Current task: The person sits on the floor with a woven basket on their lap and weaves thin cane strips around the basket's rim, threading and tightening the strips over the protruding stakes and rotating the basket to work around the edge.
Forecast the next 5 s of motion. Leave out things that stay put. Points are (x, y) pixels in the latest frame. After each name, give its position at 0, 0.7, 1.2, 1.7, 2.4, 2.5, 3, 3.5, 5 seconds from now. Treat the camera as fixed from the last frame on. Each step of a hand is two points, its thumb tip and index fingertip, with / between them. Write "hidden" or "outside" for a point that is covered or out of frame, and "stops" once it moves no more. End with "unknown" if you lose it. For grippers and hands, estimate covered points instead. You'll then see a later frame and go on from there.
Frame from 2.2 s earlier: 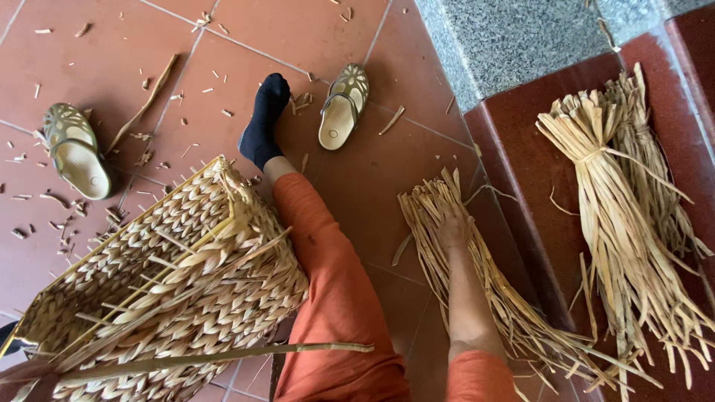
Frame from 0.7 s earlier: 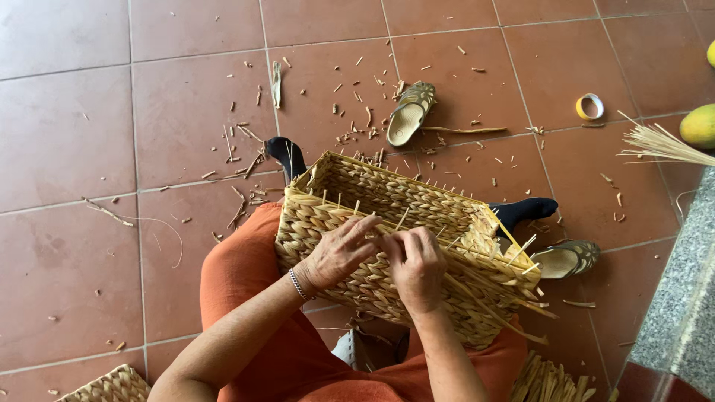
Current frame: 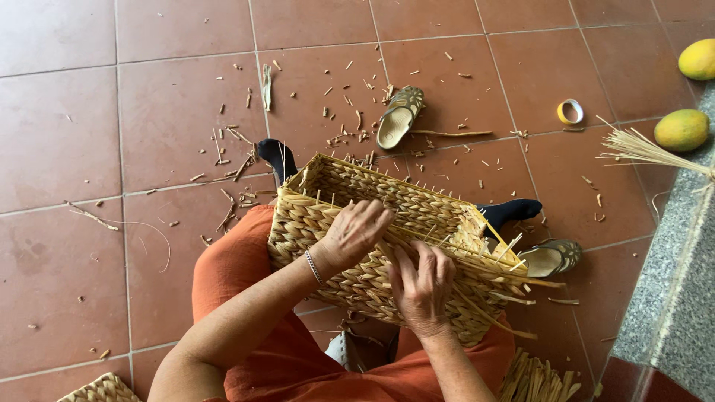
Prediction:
dried cane weaving strips: (469, 266) (467, 270) (465, 271) (431, 270) (440, 276) (438, 279) (483, 282) (395, 228) (391, 239)
left hand: (373, 229)/(387, 209) (390, 250)/(390, 236) (376, 249)/(382, 237) (389, 227)/(387, 217) (389, 224)/(384, 224) (390, 226)/(385, 226) (385, 239)/(394, 237) (376, 248)/(389, 245) (374, 205)/(365, 210)
right hand: (391, 262)/(401, 248) (416, 238)/(418, 235) (407, 234)/(424, 238) (423, 255)/(432, 263) (429, 304)/(436, 299) (436, 318)/(437, 310) (502, 295)/(502, 290) (395, 255)/(393, 242) (398, 255)/(397, 243)

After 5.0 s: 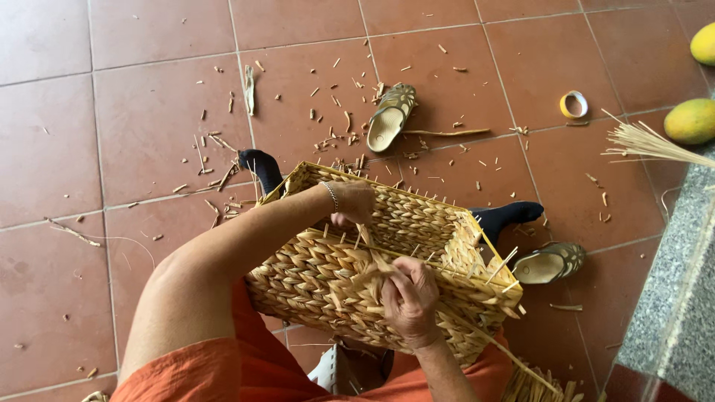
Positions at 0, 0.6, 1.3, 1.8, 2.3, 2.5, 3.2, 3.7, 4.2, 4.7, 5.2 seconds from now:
dried cane weaving strips: (378, 255) (371, 253) (364, 234) (355, 222) (375, 243) (377, 243) (406, 233) (427, 247) (431, 252) (414, 267) (423, 268)
left hand: (362, 216)/(353, 221) (350, 214)/(368, 214) (341, 191)/(341, 185) (345, 174)/(321, 171) (387, 234)/(380, 234) (392, 224)/(382, 225) (401, 240)/(410, 223) (417, 250)/(426, 247) (411, 256)/(418, 254) (407, 271)/(416, 257) (413, 247)/(405, 248)
right hand: (383, 275)/(381, 264) (372, 279)/(374, 266) (377, 275)/(375, 259) (379, 273)/(375, 262) (378, 270)/(382, 264) (375, 270)/(374, 256) (379, 271)/(378, 267) (402, 305)/(405, 295) (414, 303)/(420, 291) (416, 300)/(420, 291) (433, 285)/(437, 278)

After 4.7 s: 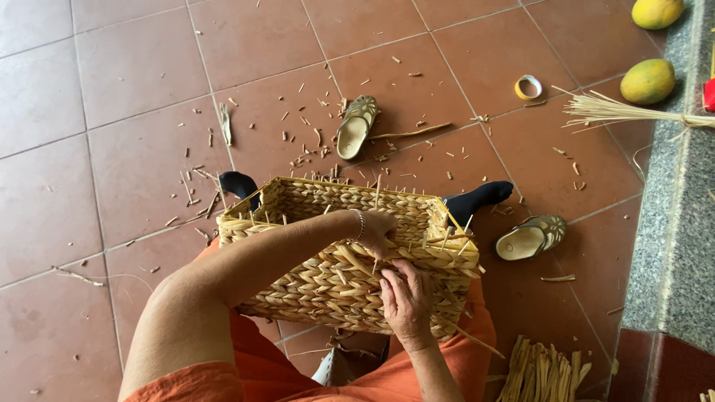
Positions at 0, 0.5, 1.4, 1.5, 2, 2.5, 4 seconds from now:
dried cane weaving strips: (382, 251) (390, 251) (368, 253) (373, 266) (397, 283) (443, 289) (442, 268)
left hand: (380, 259)/(388, 245) (380, 234)/(373, 235) (350, 245)/(352, 230) (350, 243)/(352, 231) (353, 240)/(351, 235) (354, 238)/(346, 235) (361, 258)/(363, 250)
right hand: (384, 280)/(384, 269) (400, 264)/(402, 257) (353, 262)/(369, 270) (370, 281)/(383, 287) (402, 308)/(413, 311) (523, 321)/(531, 327) (387, 242)/(402, 244)

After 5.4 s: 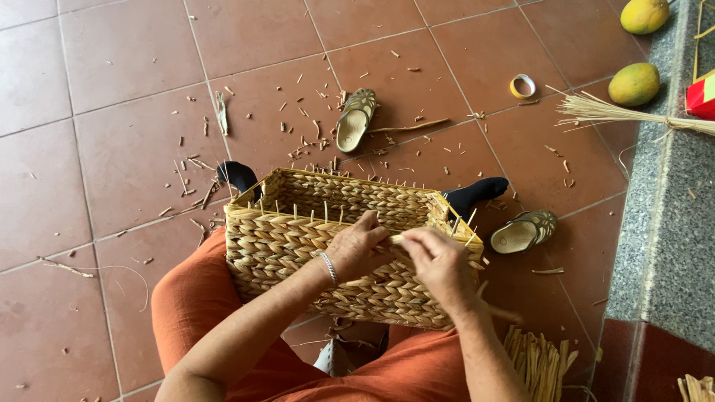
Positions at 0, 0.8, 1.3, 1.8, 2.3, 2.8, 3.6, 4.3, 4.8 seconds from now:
dried cane weaving strips: (436, 259) (431, 265) (428, 258) (417, 256) (420, 256) (420, 259) (441, 261) (441, 250) (438, 257)
left hand: (390, 258)/(387, 239) (386, 242)/(383, 237) (391, 238)/(383, 232) (388, 248)/(383, 245) (385, 244)/(382, 235) (376, 249)/(383, 239) (384, 231)/(394, 215) (406, 237)/(403, 228) (392, 232)/(391, 232)
right hand: (403, 239)/(404, 235) (403, 246)/(414, 251) (402, 230)/(416, 234) (394, 220)/(412, 225) (399, 233)/(407, 234) (407, 240)/(418, 240) (410, 254)/(417, 255) (429, 237)/(437, 236) (421, 246)/(434, 251)

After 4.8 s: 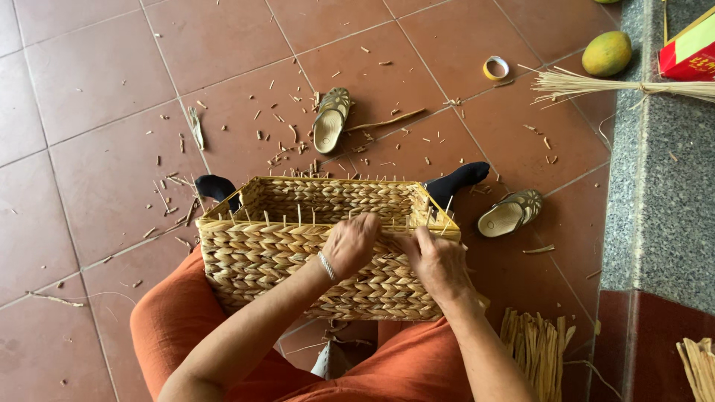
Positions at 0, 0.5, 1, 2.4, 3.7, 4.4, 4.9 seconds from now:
dried cane weaving strips: (419, 248) (431, 254) (447, 256) (427, 254) (454, 249) (440, 254) (445, 250)
left hand: (372, 228)/(371, 228) (369, 221)/(381, 212) (378, 225)/(374, 224) (384, 230)/(384, 229) (411, 244)/(403, 235) (396, 231)/(395, 230) (400, 225)/(406, 218)
right hand: (400, 239)/(414, 243) (454, 253)/(470, 253) (421, 252)/(419, 250) (405, 237)/(416, 240) (435, 223)/(443, 227) (427, 243)/(439, 247) (443, 250)/(454, 246)

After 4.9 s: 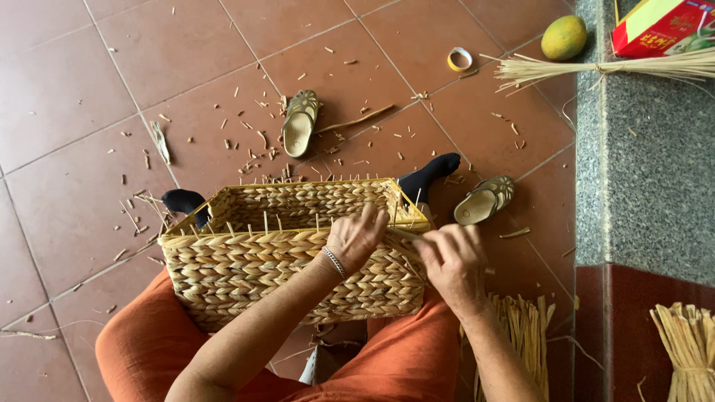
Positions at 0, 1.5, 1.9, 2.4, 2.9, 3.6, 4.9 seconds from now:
dried cane weaving strips: (419, 243) (412, 236) (416, 237) (424, 239) (425, 230) (425, 237) (446, 215)
left hand: (373, 222)/(379, 214) (384, 230)/(384, 231) (392, 221)/(391, 196) (403, 232)/(412, 218) (412, 225)/(406, 218) (403, 220)/(403, 213) (407, 233)/(405, 234)
right hand: (416, 243)/(426, 238) (408, 231)/(422, 235) (420, 232)/(426, 230) (431, 239)/(439, 234) (428, 225)/(433, 221) (432, 234)/(441, 234) (418, 251)/(419, 245)

